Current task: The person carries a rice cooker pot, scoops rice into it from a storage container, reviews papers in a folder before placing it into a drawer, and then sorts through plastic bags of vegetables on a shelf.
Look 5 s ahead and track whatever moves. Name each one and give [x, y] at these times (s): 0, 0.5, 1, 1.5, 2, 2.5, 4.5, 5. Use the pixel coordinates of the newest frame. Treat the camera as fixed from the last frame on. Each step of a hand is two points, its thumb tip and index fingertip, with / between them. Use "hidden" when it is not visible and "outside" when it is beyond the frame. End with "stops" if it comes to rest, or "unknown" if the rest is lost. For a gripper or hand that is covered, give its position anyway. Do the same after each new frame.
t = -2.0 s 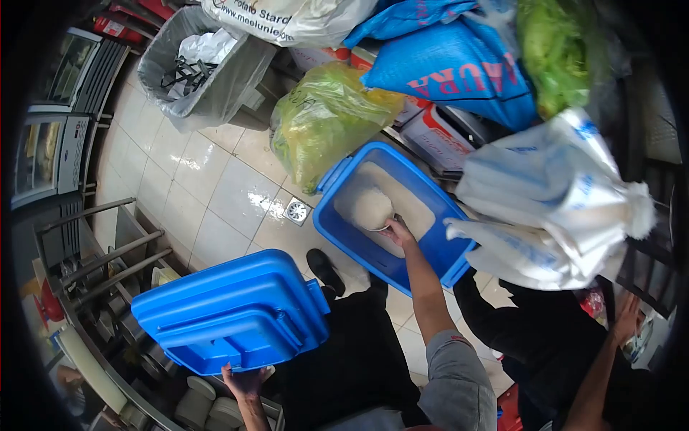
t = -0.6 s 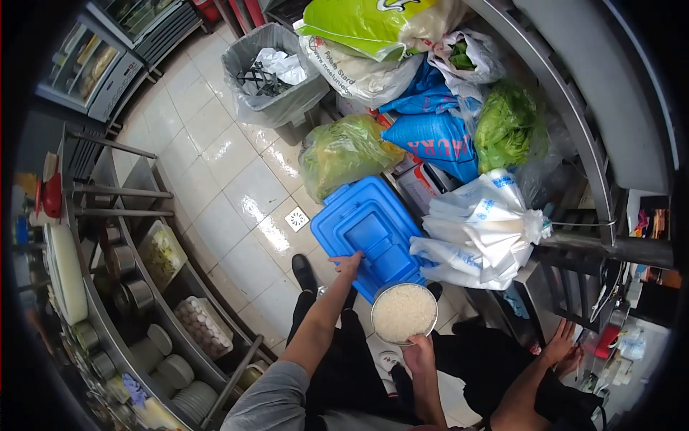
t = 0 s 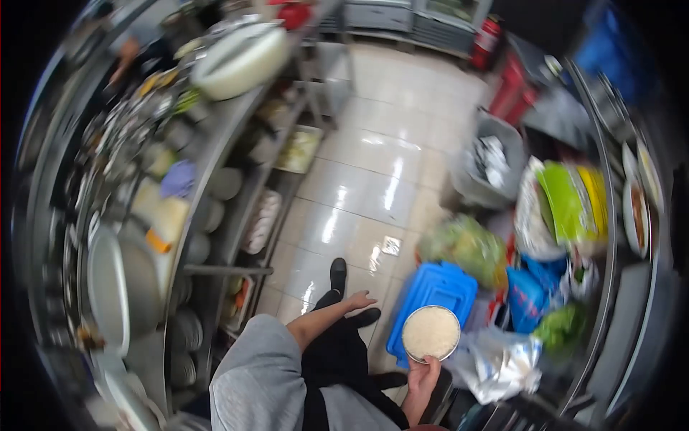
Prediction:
metal rice scoop cup: [431, 334] [252, 234] [87, 242] [81, 265] [75, 289] [105, 295] hidden hidden
left hand: [378, 302]/[367, 292] [203, 272]/[195, 274] [119, 359]/[132, 360] [124, 336]/[123, 357] [123, 318]/[123, 347] [123, 318]/[123, 347] outside outside
right hand: [425, 358]/[431, 341] [266, 261]/[267, 242] [90, 238]/[90, 217] [77, 254]/[71, 251] [68, 283]/[66, 281] [98, 289]/[93, 301] outside outside

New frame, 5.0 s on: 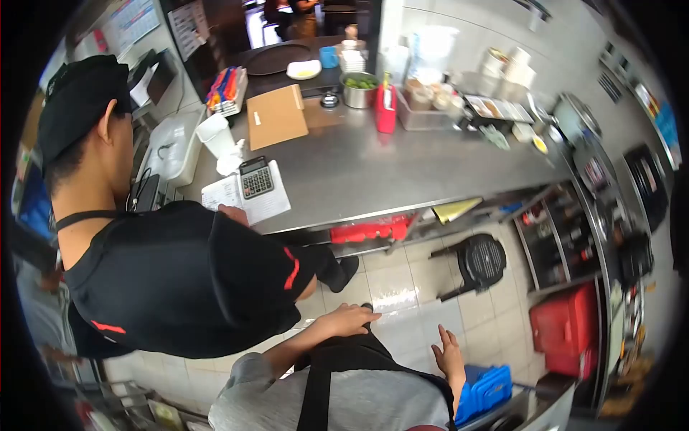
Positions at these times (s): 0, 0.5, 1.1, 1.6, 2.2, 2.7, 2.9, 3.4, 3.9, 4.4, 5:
brown folder with papers: [277, 116] [277, 116] [280, 112] [278, 115] [282, 97] [280, 101] [282, 99] [290, 91] [312, 72] [318, 73] [316, 98]
left hand: [364, 333]/[379, 316] [374, 212]/[374, 207] [305, 109]/[294, 109] [303, 111]/[294, 110] [276, 79]/[272, 83] [272, 77]/[269, 80] [272, 76]/[269, 77] [276, 71]/[273, 72] [302, 59]/[300, 59] [310, 63]/[306, 64] [314, 70]/[311, 72]
right hand: [434, 347]/[443, 326] [471, 167]/[472, 154] [488, 136]/[495, 130] [488, 135]/[490, 134] [344, 90]/[335, 96] [308, 101]/[306, 105] [305, 104]/[302, 106] [309, 90]/[309, 92] [331, 76]/[329, 76] [338, 77]/[336, 78] [336, 91]/[332, 90]

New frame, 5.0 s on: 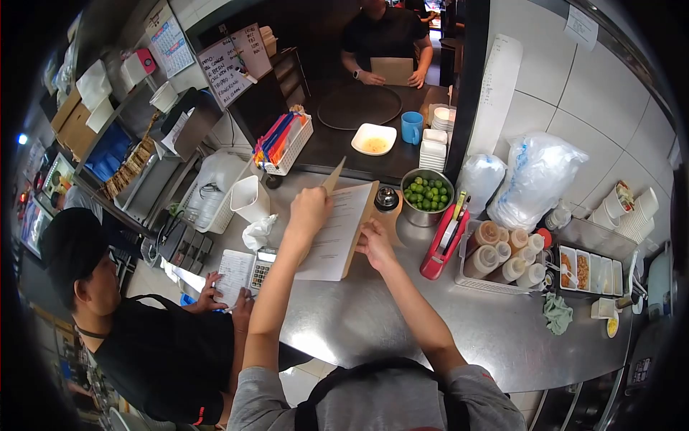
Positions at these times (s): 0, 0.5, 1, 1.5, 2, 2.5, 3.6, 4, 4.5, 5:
brown folder with papers: [334, 228] [304, 213] [326, 227] [427, 299] outside outside [562, 425] [581, 422] [588, 392] [594, 402]
left hand: [327, 200]/[323, 201] [348, 221]/[341, 224] [257, 282]/[275, 266] [344, 331]/[329, 304] outside outside outside outside [583, 409]/[579, 404] [582, 417]/[578, 412]
right hand: [363, 227]/[361, 220] [354, 218]/[355, 207] [366, 251]/[373, 232] [451, 343]/[473, 324] outside outside [588, 346]/[585, 343] [578, 388]/[575, 388] [577, 400]/[574, 399] [570, 415]/[565, 413]

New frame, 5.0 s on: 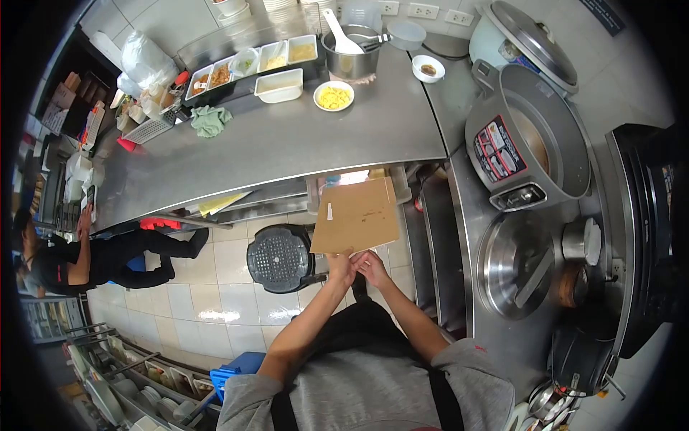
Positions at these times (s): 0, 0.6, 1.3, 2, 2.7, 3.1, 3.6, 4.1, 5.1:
brown folder with papers: [355, 217] [355, 195] [355, 192] [347, 197] [349, 188] [347, 191] [350, 190] hidden hidden
clear plastic drawer bin: [357, 190] [357, 190] [357, 190] [357, 190] [357, 190] [357, 190] [358, 194] [336, 202] hidden
left hand: [352, 247]/[341, 238] [355, 208]/[342, 200] [352, 202]/[348, 196] [337, 216]/[327, 209] [344, 193]/[341, 191] [331, 208]/[331, 207] [348, 189]/[349, 185] [272, 367]/[270, 363] [207, 398]/[207, 398]
right hand: [366, 251]/[360, 249] [374, 262]/[371, 260] [381, 264]/[378, 264] [375, 245]/[373, 245] [380, 205]/[384, 208] [380, 218]/[367, 216] [377, 214]/[365, 211] [365, 156]/[356, 151] [211, 323]/[210, 324]

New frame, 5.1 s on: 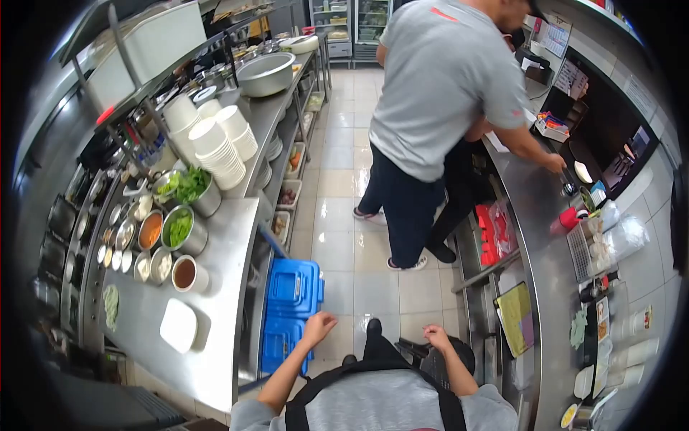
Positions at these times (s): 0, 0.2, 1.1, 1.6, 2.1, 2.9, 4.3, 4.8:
left hand: [336, 324]/[334, 321] [353, 264]/[354, 259] [287, 149]/[285, 146] [314, 129]/[316, 125] [322, 111]/[321, 108] [347, 74]/[347, 73] [389, 52]/[390, 53] [397, 54]/[401, 54]
right hand: [423, 335]/[423, 335] [412, 281]/[410, 284] [293, 128]/[293, 128] [342, 135]/[344, 136] [353, 109]/[354, 112] [368, 74]/[370, 76] [466, 87]/[473, 93] [460, 81]/[462, 86]

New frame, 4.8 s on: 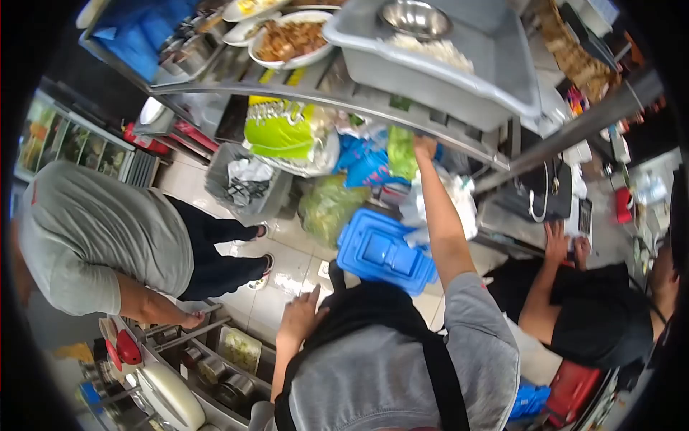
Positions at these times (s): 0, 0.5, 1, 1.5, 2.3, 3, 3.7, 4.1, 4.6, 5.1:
clear bag of green lettuce: [403, 151] [367, 201] [384, 254] stops
plastic bag of paper-wrapped greens: [361, 125] [361, 125] [361, 125] [362, 127] [352, 136] [378, 162] [400, 174] [386, 214] [330, 253] [345, 228]
left hand: [327, 311]/[316, 288] [317, 302]/[310, 276] [313, 306]/[301, 282] [314, 295]/[299, 274] [329, 206]/[325, 189] [383, 173]/[378, 159] [384, 165]/[395, 165] [367, 200]/[393, 202] [315, 255]/[326, 256] [331, 241]/[332, 227]
right hand: [411, 133]/[420, 137] [384, 213]/[390, 213] [377, 239]/[381, 236] [386, 115]/[394, 117] [404, 127]/[405, 126] [378, 159]/[393, 150] [427, 164]/[422, 155] [409, 204]/[403, 195] [351, 264]/[344, 258] [344, 265]/[339, 257]

